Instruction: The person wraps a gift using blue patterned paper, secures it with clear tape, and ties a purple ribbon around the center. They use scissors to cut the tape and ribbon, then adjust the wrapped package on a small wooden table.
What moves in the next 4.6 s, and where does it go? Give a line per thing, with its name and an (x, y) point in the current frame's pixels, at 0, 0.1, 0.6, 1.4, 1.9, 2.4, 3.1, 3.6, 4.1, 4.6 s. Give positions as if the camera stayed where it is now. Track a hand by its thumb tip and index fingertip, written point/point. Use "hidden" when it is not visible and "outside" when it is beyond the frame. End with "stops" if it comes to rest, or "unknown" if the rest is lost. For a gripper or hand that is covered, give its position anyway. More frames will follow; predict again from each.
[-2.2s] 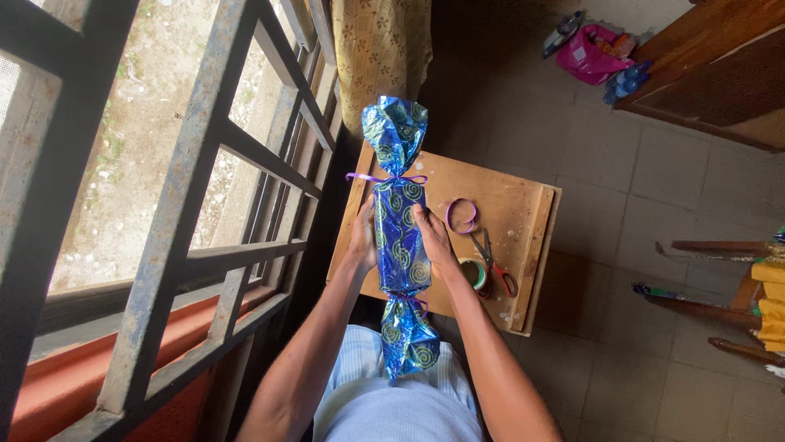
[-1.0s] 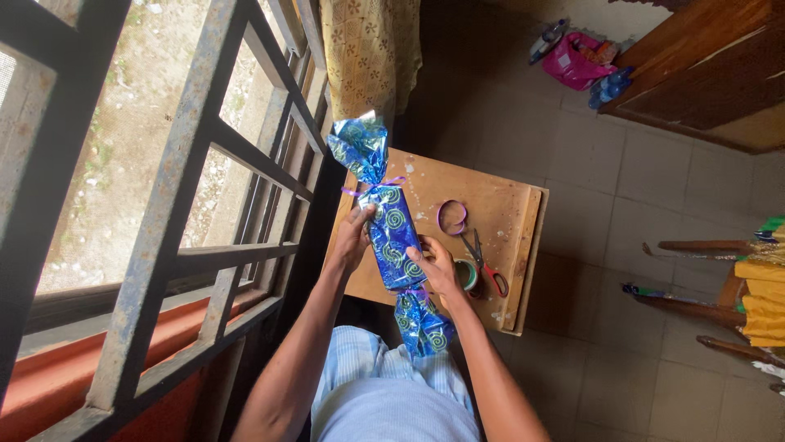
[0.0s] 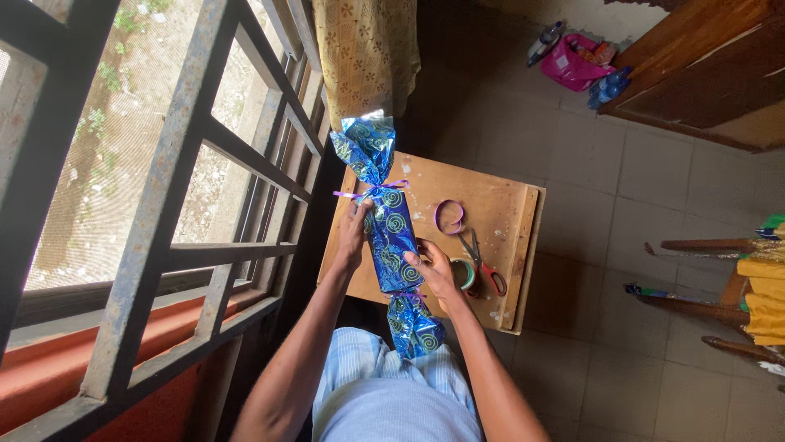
left hand: (368, 200)/(372, 199) (364, 202)/(372, 199) (363, 203)/(367, 204) (358, 199)/(364, 192) (389, 246)/(391, 242) (381, 240)/(385, 233) (385, 232)/(382, 230) (380, 233)/(379, 240) (432, 287)/(425, 298) (383, 280)/(355, 270)
right hand: (407, 255)/(408, 241) (408, 255)/(410, 240) (409, 254)/(411, 241) (411, 252)/(410, 240) (414, 246)/(427, 232) (411, 254)/(398, 246) (438, 288)/(434, 283) (482, 277)/(476, 273) (456, 271)/(448, 267) (461, 287)/(452, 283)

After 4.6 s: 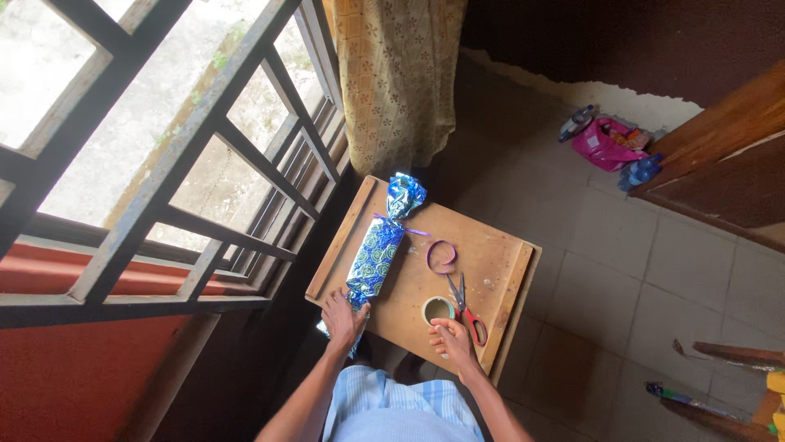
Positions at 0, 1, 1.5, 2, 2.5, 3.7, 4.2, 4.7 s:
left hand: (366, 306)/(342, 291) (354, 300)/(351, 291) (356, 302)/(337, 285) (355, 299)/(349, 292) (356, 301)/(349, 293) (359, 277)/(363, 298) (364, 284)/(367, 300) (388, 297)/(366, 259)
right hand: (439, 327)/(432, 322) (374, 301)/(365, 285) (373, 303)/(364, 286) (371, 306)/(362, 288) (369, 306)/(363, 290) (415, 329)/(415, 318) (419, 336)/(417, 329) (442, 345)/(440, 339)

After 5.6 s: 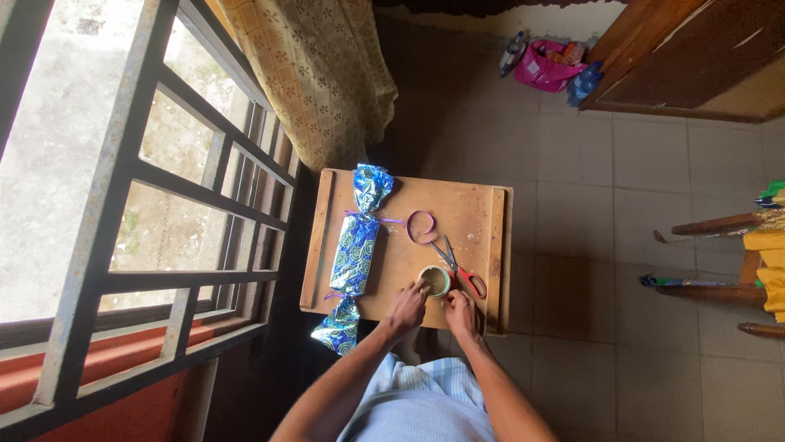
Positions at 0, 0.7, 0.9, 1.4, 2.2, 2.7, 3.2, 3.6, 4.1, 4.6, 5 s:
roll of clear tape: (433, 281) (415, 293) (413, 294) (409, 304) (401, 320) (387, 320) (372, 314) (367, 314) (370, 311) (376, 316) (376, 317)
red-handled scissors: (456, 269) (456, 269) (456, 269) (456, 269) (456, 269) (456, 269) (453, 266) (451, 269) (446, 293) (429, 273) (435, 262)
left hand: (422, 306)/(428, 288) (423, 303)/(421, 293) (422, 299)/(418, 290) (416, 298)/(405, 297) (409, 304)/(412, 304) (403, 295)/(400, 304) (392, 281)/(381, 300) (390, 284)/(376, 301) (390, 279)/(379, 295) (400, 287)/(386, 303) (393, 286)/(390, 298)
right hand: (444, 301)/(450, 301) (439, 289)/(444, 289) (435, 289)/(439, 287) (427, 286)/(434, 283) (425, 286)/(433, 288) (444, 266)/(445, 270) (450, 291)/(473, 276) (451, 288)/(471, 280) (442, 312)/(443, 302) (409, 286)/(417, 283) (413, 286)/(417, 283)

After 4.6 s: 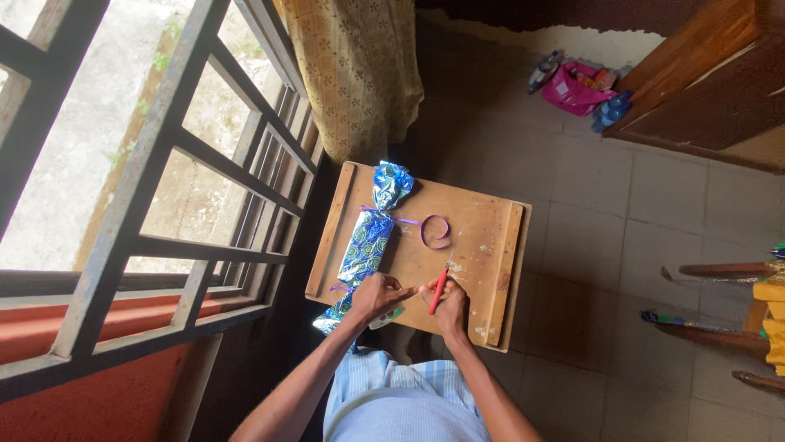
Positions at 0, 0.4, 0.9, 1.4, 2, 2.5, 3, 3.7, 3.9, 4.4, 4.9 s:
roll of clear tape: (385, 314) (384, 315) (376, 295) (383, 290) (385, 293) (385, 292) (404, 293) (422, 280) stops
red-handled scissors: (443, 277) (450, 267) (441, 315) (427, 317) (428, 309) (427, 307) (459, 298) (480, 299) (474, 297) (470, 295) (463, 275)
piece of clear tape: hidden hidden hidden hidden hidden hidden hidden (435, 258) (429, 259) (418, 261) (405, 262)
left hand: (415, 288)/(397, 302) (407, 286)/(401, 298) (398, 268)/(392, 279) (401, 262)/(398, 273) (404, 270)/(400, 277) (406, 268)/(402, 278) (411, 287)/(409, 255) (431, 261)/(438, 260) (436, 264)/(437, 266) (419, 260)/(424, 265) (391, 254)/(404, 258)
right hand: (421, 288)/(430, 286) (426, 288)/(430, 286) (437, 334)/(445, 352) (424, 345)/(428, 356) (426, 339)/(428, 349) (426, 337)/(424, 345) (448, 326)/(461, 319) (478, 328)/(498, 306) (477, 326)/(493, 300) (471, 323)/(491, 298) (463, 302)/(479, 289)

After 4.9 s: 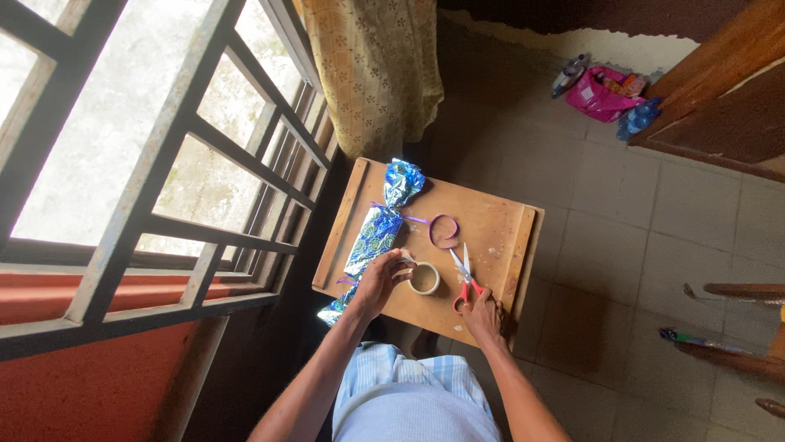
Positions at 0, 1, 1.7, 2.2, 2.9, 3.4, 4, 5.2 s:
blue foil-wrapped gift: (373, 243) (373, 243) (379, 238) (375, 235) (387, 244) (395, 246) (399, 246) (403, 245)
red-handled scissors: (467, 277) (365, 284) stops
piece of clear tape: (408, 259) (404, 270) (454, 285) (456, 274) hidden hidden hidden hidden
left hand: (395, 251)/(408, 255) (395, 263)/(409, 267) (395, 260)/(356, 227) (366, 245)/(377, 247) (363, 254)/(392, 249) (380, 244)/(394, 238) (382, 237)/(399, 231) (385, 237)/(401, 232)
right hand: (467, 306)/(484, 294) (413, 276)/(411, 263) (461, 287)/(464, 283) (458, 274)/(457, 269) (403, 252)/(447, 216) (421, 255)/(451, 223) (398, 255)/(407, 254) (399, 249)/(408, 248)

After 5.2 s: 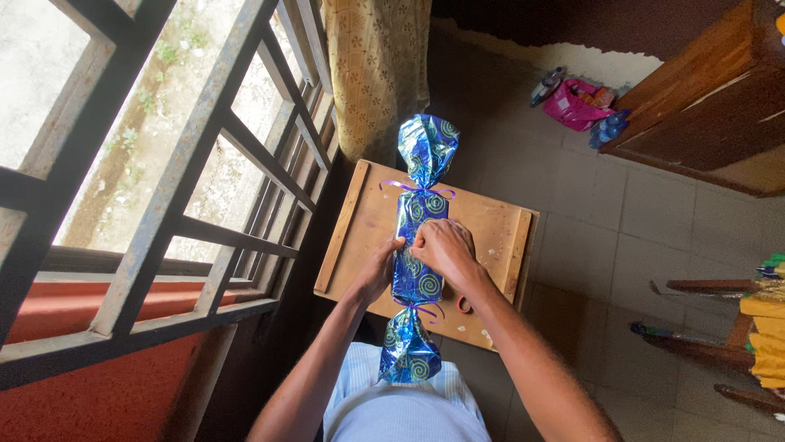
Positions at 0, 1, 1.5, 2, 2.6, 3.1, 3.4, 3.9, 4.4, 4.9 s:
left hand: (400, 239)/(413, 234) (407, 253)/(413, 231) (403, 234)/(415, 236) (403, 231)/(418, 231) (415, 264)/(414, 226) (400, 235)/(414, 230) (402, 236)/(416, 229) stops
right hand: (413, 250)/(422, 249) (415, 247)/(432, 226) (418, 262)/(429, 230) (415, 252)/(430, 224) (431, 231)/(439, 222) (418, 239)/(439, 224) (418, 237)/(435, 224) (424, 233)/(437, 223) (428, 233)/(438, 229) (425, 242)/(434, 230)

